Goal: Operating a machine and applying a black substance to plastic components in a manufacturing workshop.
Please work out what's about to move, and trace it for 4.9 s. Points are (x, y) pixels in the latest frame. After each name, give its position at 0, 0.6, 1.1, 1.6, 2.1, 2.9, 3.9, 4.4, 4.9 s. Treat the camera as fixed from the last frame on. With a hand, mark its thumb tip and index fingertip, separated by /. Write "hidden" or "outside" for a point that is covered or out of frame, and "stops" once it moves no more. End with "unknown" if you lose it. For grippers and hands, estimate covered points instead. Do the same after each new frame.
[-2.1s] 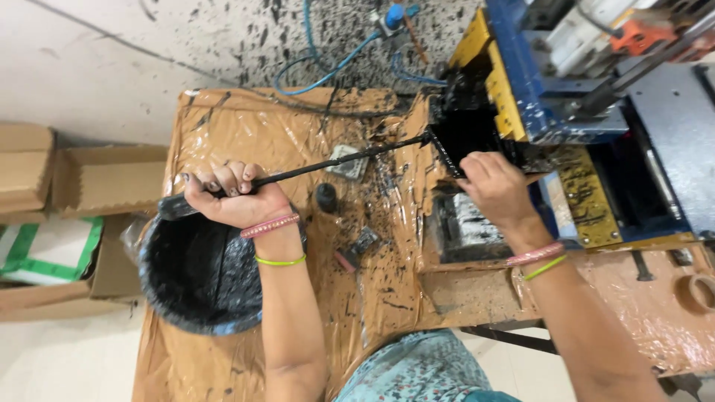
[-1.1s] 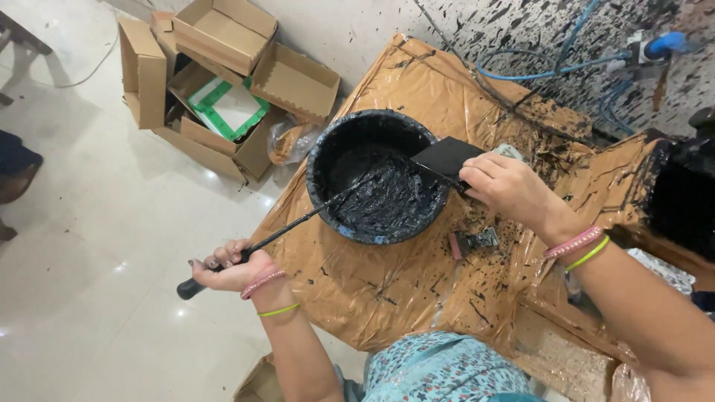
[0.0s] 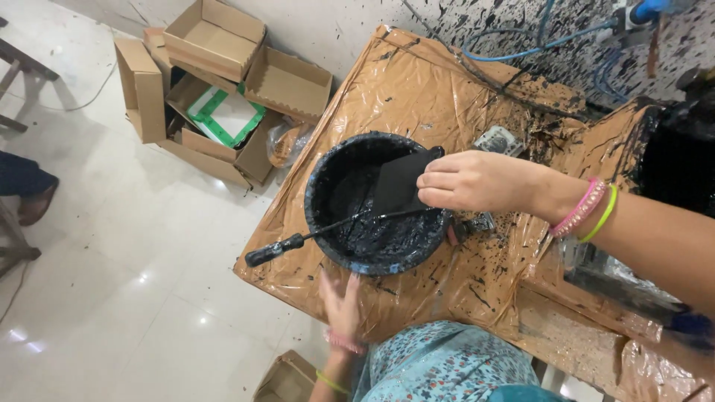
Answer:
flat black square plate: (404, 184) (409, 230) (415, 218) (416, 196) (408, 209) (373, 195) (661, 182) (657, 186) (646, 187)
left hand: (354, 274)/(329, 262) (364, 218)/(386, 226) (376, 226)/(384, 220) (379, 213)/(379, 209) (381, 226)/(380, 223) (332, 208)/(342, 199) (627, 158)/(623, 158) (639, 175)/(629, 169) (624, 169)/(619, 159)
right hand: (443, 201)/(427, 193) (460, 249)/(442, 239) (480, 224)/(466, 216) (472, 196)/(466, 181) (446, 247)/(438, 225) (413, 207)/(414, 193) (702, 201)/(705, 193) (687, 204)/(711, 199) (696, 203)/(678, 202)

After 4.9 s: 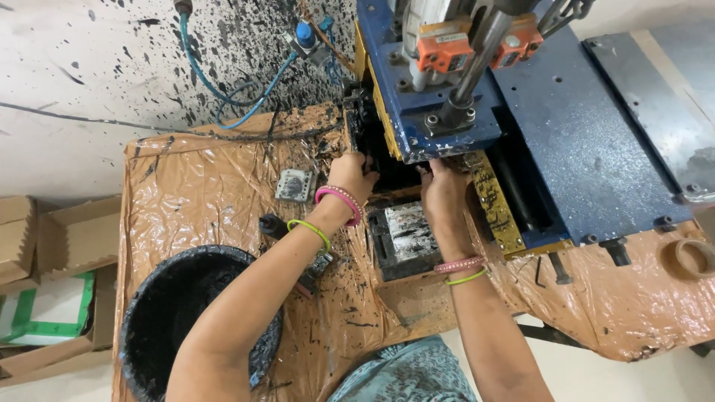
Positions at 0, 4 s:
left hand: (374, 175)/(367, 168) (245, 398)/(214, 392)
right hand: (434, 166)/(428, 169) (196, 314)/(177, 324)

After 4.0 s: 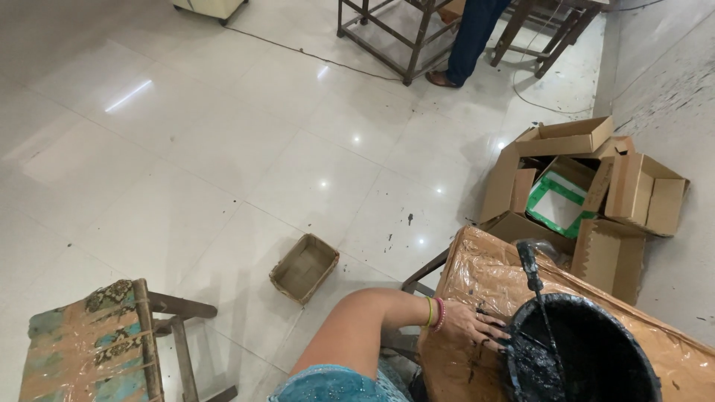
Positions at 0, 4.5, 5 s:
left hand: (466, 346)/(503, 349) (569, 338)/(553, 305) (593, 347)/(606, 309)

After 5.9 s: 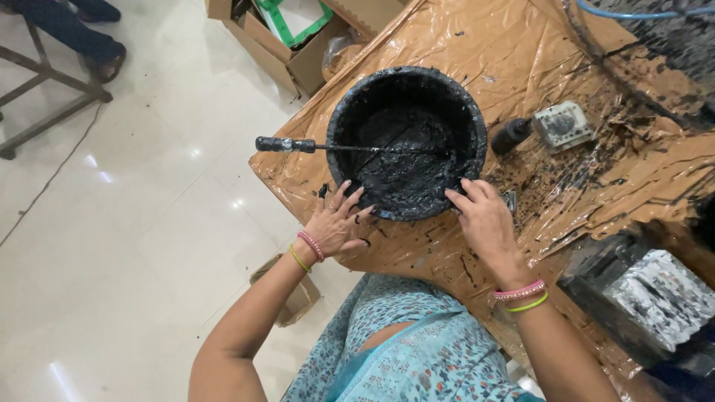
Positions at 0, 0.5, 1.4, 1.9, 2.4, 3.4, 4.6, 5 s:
left hand: (365, 246)/(370, 207) (345, 235)/(330, 192) (432, 200)/(437, 169) (654, 219)/(680, 202) (694, 214)/(708, 196) outside (679, 181)/(683, 194) (706, 205)/outside
right hand: (462, 214)/(448, 191) (464, 208)/(450, 186) (582, 264)/(597, 236) outside outside outside outside outside

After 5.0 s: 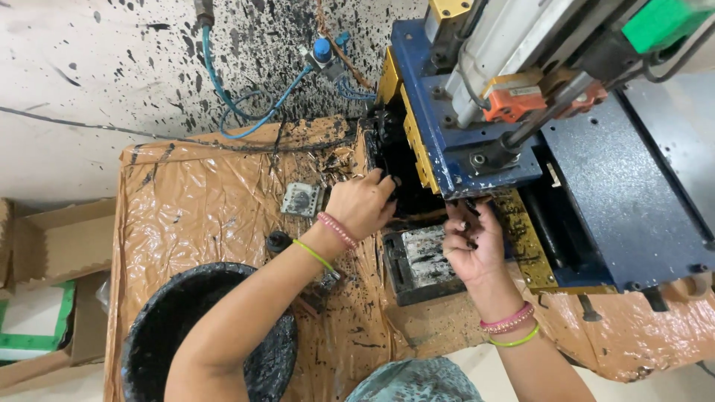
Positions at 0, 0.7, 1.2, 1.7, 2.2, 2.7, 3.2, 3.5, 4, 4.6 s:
left hand: (391, 202)/(385, 186) (393, 199)/(397, 188) (392, 208)/(398, 187) (391, 213)/(398, 184) (390, 216)/(392, 185) (395, 212)/(402, 180) (427, 208)/(433, 187) (451, 194)/(469, 177) (452, 184)/(472, 165) (440, 192)/(462, 172)
right hand: (478, 200)/(463, 201) (477, 207)/(467, 209) (482, 210)/(463, 206) (480, 215)/(461, 211) (473, 210)/(458, 211) (474, 217)/(463, 218) (463, 262)/(457, 230) (459, 267)/(456, 236) (460, 264)/(455, 237) (448, 253)/(446, 225)

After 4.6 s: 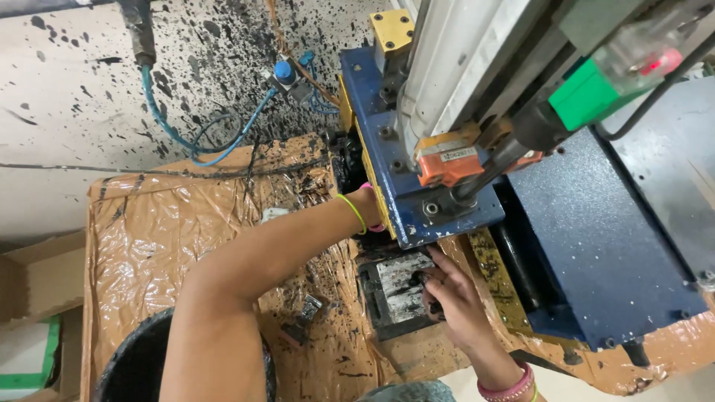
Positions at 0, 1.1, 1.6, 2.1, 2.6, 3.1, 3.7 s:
left hand: (418, 219)/(440, 196) (358, 246)/(344, 222) (361, 242)/(340, 222) (361, 241)/(343, 215) (379, 233)/(363, 222) (376, 231)/(367, 227) (362, 226)/(351, 226)
right hand: (430, 283)/(427, 252) (415, 219)/(424, 198) (419, 207)/(422, 198) (410, 202)/(435, 192) (417, 198)/(419, 195) (426, 204)/(426, 200) (420, 220)/(422, 220)

